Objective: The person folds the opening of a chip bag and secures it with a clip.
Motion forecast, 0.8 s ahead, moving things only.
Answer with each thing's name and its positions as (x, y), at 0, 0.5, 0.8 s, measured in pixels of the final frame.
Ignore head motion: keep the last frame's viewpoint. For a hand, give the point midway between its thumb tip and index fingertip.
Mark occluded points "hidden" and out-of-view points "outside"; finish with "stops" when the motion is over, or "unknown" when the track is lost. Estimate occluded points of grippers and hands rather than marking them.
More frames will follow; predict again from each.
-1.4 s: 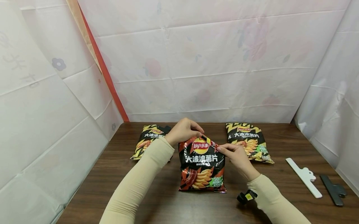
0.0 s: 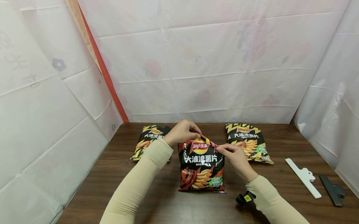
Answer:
right hand: (212, 149) (215, 146) (224, 140)

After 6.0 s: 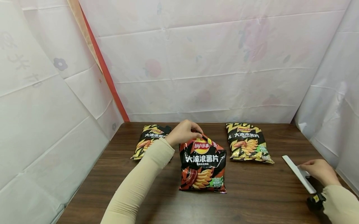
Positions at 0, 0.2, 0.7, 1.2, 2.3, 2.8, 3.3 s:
white bag clip: (299, 174) (299, 174) (300, 173) hidden (289, 154) (277, 146) (261, 139)

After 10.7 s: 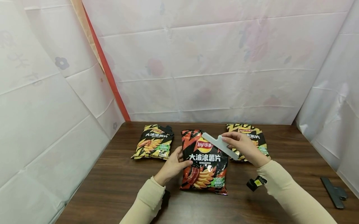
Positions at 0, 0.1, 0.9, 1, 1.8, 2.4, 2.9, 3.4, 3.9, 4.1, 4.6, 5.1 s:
red and black chip bag: hidden (204, 162) (205, 162) (205, 162) (204, 162) (203, 160) (203, 158) (203, 155) (202, 151) (201, 150) (201, 146) (202, 144)
white bag clip: hidden (221, 145) (220, 144) (220, 144) (219, 144) (218, 143) (216, 141) (215, 138) (214, 135) (213, 134) stops

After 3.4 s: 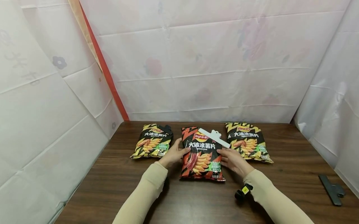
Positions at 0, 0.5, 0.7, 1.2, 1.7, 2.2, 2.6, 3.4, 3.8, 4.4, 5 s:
red and black chip bag: (202, 154) (201, 150) (201, 149) (200, 145) (201, 143) (201, 141) stops
white bag clip: (214, 137) (213, 134) (212, 133) (211, 132) stops
left hand: (183, 143) (181, 143) (182, 142) (182, 140) (183, 141) (183, 138) (182, 137) (184, 137) (186, 134) (207, 135) (225, 140)
right hand: (214, 149) (214, 146) (213, 145) (212, 144) (211, 141) unknown

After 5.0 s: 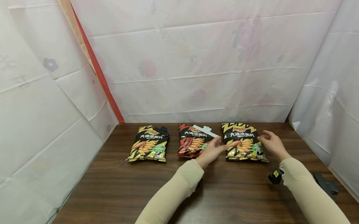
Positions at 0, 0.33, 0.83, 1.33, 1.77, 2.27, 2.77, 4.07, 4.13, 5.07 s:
yellow and black chip bag: (243, 142) (243, 142) (243, 142) (243, 143) (244, 142) (246, 143) (245, 145) (229, 151) (228, 151) (214, 153)
left hand: (221, 141) (224, 143) (225, 146) (226, 147) (227, 148) (228, 151) (226, 152) (210, 150) (208, 150) (193, 154)
right hand: (257, 133) (256, 137) (255, 139) (255, 139) (257, 140) (259, 140) (256, 140) (239, 145) (238, 145) (224, 147)

